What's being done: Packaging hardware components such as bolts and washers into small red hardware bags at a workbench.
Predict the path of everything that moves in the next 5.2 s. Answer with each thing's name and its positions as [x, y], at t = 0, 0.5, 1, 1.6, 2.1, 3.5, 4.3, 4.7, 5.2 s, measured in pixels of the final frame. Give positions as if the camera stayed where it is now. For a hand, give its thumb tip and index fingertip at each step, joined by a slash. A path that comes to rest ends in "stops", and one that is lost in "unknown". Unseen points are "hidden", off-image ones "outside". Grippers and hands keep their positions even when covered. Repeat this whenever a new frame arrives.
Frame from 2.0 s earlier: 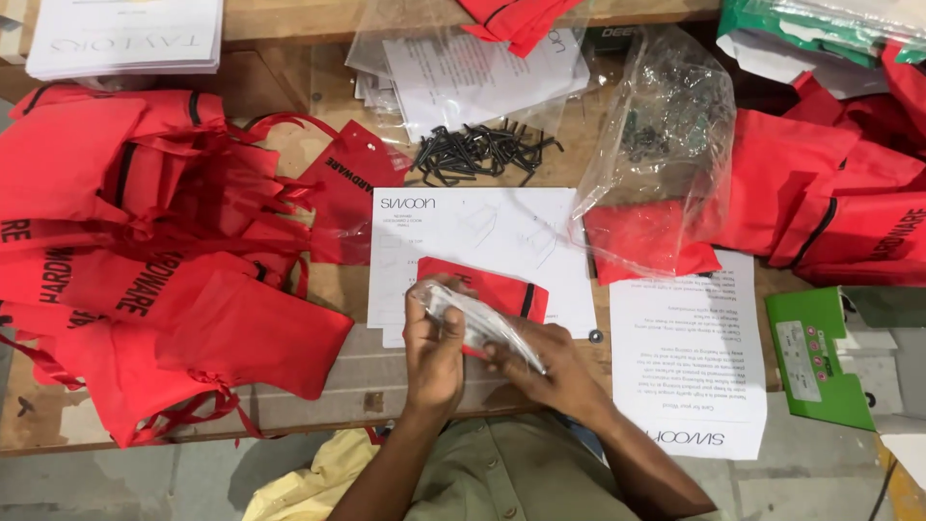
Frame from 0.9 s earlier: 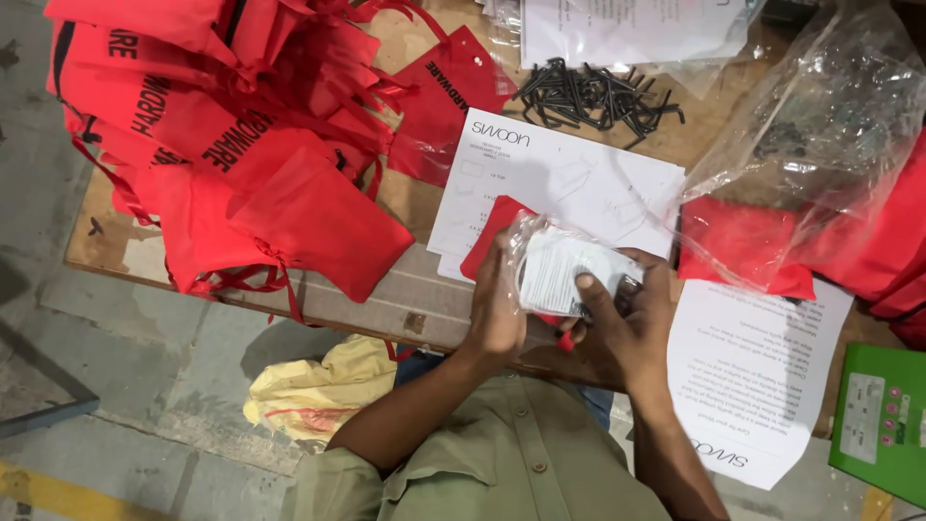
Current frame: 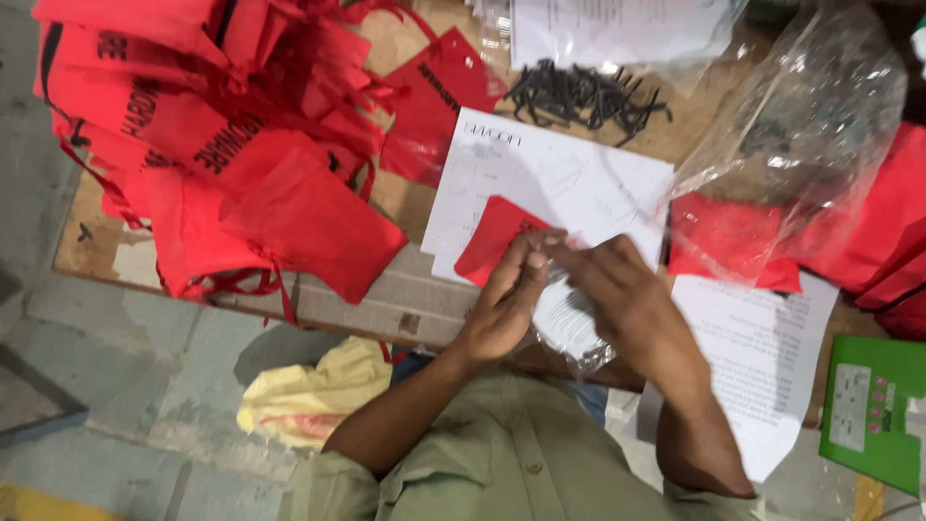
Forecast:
clear plastic packet of hardware: [570, 310] [562, 300] [571, 301] [608, 310] [690, 337] [621, 293] [605, 286] [599, 279] hidden
red HARDWARE pouch: [495, 243] [495, 243] [495, 243] [495, 243] [536, 254] [543, 253] [542, 244] [552, 236] [545, 240]
left hand: [542, 261]/[559, 237] [541, 283]/[539, 238] [557, 288]/[554, 258] [568, 282]/[569, 255] [571, 292]/[565, 272] [579, 301]/[577, 288] [579, 293]/[586, 266] [578, 295]/[589, 264] [590, 300]/[611, 267]
right hand: [603, 309]/[563, 250] [583, 315]/[600, 271] [582, 316]/[582, 275] [614, 313]/[619, 281] [701, 338]/[707, 309] [611, 284]/[618, 272] [598, 278]/[588, 266] [598, 294]/[589, 273] [578, 289]/[570, 284]

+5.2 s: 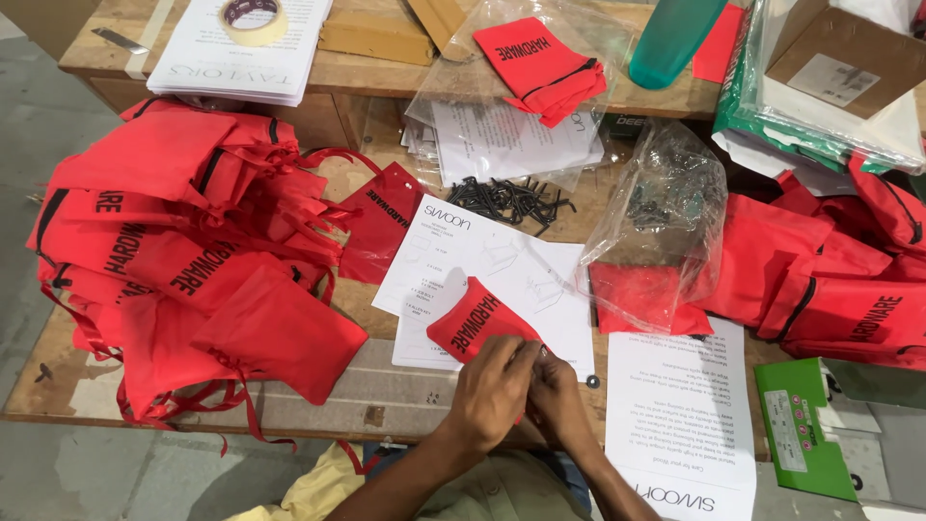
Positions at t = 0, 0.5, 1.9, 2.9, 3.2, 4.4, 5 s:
left hand: [525, 372]/[535, 340] [527, 376]/[537, 346] [505, 331]/[503, 299] [506, 331]/[503, 300] [505, 329]/[502, 297] [495, 326]/[486, 296] [499, 329]/[490, 298]

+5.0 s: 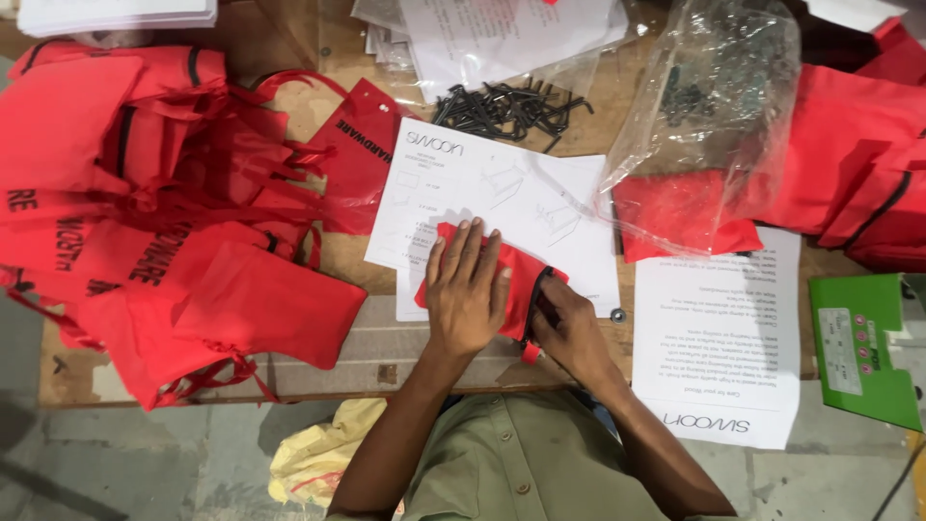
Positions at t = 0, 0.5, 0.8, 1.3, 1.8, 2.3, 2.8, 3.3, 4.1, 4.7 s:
red HARDWARE pouch: [489, 284] [455, 294] [469, 305] stops
Swoon assembly diagram sheet: [495, 205] [495, 205] [478, 211] [471, 229] [465, 216] [505, 245] [533, 267] [530, 257] [528, 267] [544, 259]
left hand: [504, 267]/[493, 231] [506, 293]/[493, 253] [506, 292]/[489, 260] [502, 297]/[487, 266] [457, 297]/[412, 262] [472, 275]/[460, 254] [482, 285]/[470, 267] [482, 281]/[472, 266] [480, 282]/[469, 264] [493, 285]/[462, 258]
right hand: [538, 314]/[535, 293] [528, 328]/[508, 309] [538, 204]/[540, 173] [509, 174]/[510, 161] [591, 188]/[590, 181] [730, 358]/[764, 343] [774, 420]/[799, 418] [817, 420]/[832, 396] [734, 424]/[736, 402] [759, 440]/[838, 431]

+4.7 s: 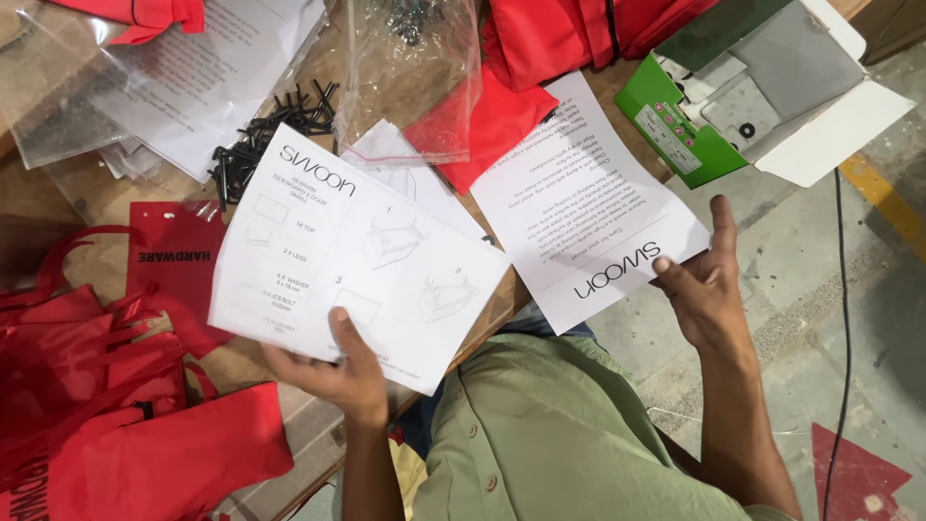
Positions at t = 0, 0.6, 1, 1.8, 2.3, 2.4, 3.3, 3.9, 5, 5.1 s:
Swoon assembly diagram sheet: [356, 263] [535, 208] [539, 230] [532, 148] [322, 135] [315, 185] [190, 334] [160, 272] [244, 328] [202, 322]
Swoon wood care text sheet: [586, 210] [632, 223] [637, 215] [564, 158] [458, 255] [440, 294] [410, 338] [402, 268] [132, 173] [4, 179]
left hand: [338, 315]/[292, 315] [620, 282]/[594, 235] [624, 297]/[600, 251] [547, 233]/[538, 231] [391, 305]/[378, 303] [381, 336]/[372, 327] [211, 400]/[268, 345] [290, 393]/[273, 373] [199, 420]/[97, 410] [186, 418]/[90, 420]
right hand: [657, 260]/[719, 198] [629, 296]/[701, 203] [617, 313]/[704, 216] [650, 248]/[715, 217] [583, 275]/[719, 195] [551, 283]/[649, 157] [414, 359]/[389, 305] [474, 200]/[425, 156] [446, 221]/[353, 213] [444, 276]/[351, 228]

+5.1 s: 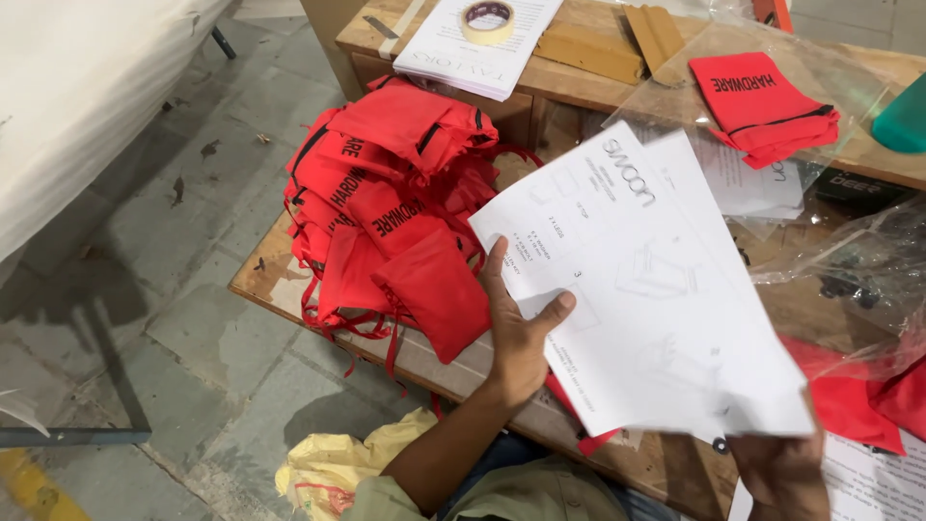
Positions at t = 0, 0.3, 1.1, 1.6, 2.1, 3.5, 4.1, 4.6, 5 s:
Swoon assembly diagram sheet: [644, 287] [687, 303] [690, 314] [684, 301] [693, 294] [699, 306] [687, 303] [678, 309] [683, 322]
Swoon wood care text sheet: [692, 166] hidden hidden hidden hidden [721, 301] [685, 309] [677, 315] [682, 327]
left hand: [573, 302]/[512, 243] [567, 289]/[477, 224] [580, 275]/[571, 260] [579, 273]/[565, 257] [577, 265]/[573, 253] [641, 304]/[659, 290] [638, 261]/[648, 244] [653, 272]/[663, 250] [637, 270]/[664, 251]
right hand: [809, 445]/[762, 353] [764, 396]/[787, 389] [741, 362]/[755, 347] [756, 355]/[780, 337] [778, 351]/[789, 336] [643, 344]/[661, 308] [702, 305]/[722, 263] [676, 307]/[693, 261] [705, 323]/[739, 280]

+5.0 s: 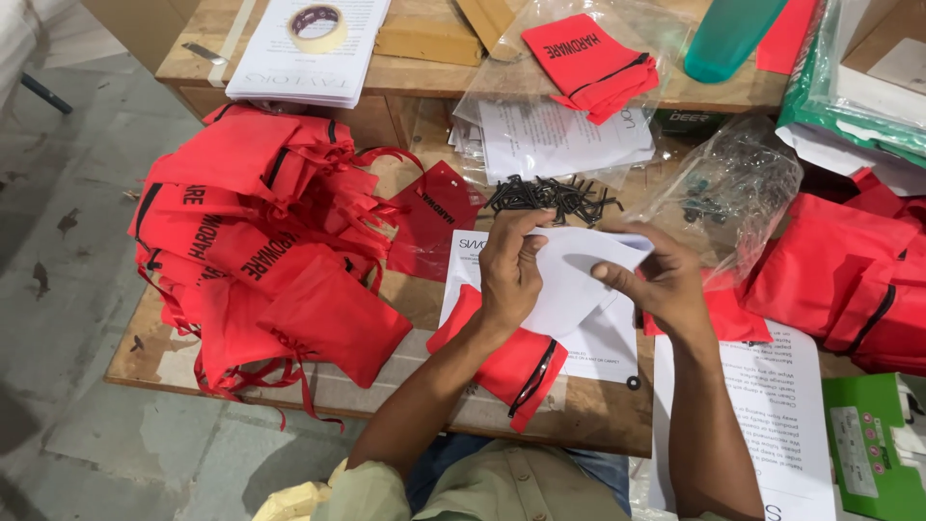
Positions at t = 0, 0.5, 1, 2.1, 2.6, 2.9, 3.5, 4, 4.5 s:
Swoon assembly diagram sheet: [582, 272] [552, 308] [550, 324] [568, 338] [496, 275] [503, 316] [523, 336] [524, 338] [535, 327]
Swoon wood care text sheet: [582, 278] [551, 314] [549, 327] [568, 338] [496, 275] [503, 316] [523, 336] [524, 338] [535, 327]
left hand: [531, 235]/[547, 211] [565, 271]/[581, 240] [517, 295]/[515, 295] [496, 339]/[501, 324] [468, 312]/[468, 295] [479, 314]/[482, 303] [500, 339]/[512, 316] [503, 343]/[517, 312] [520, 346]/[520, 314]
right hand: [600, 268]/[617, 221] [602, 291]/[604, 282] [584, 353]/[593, 340] [587, 351]/[592, 336] unknown

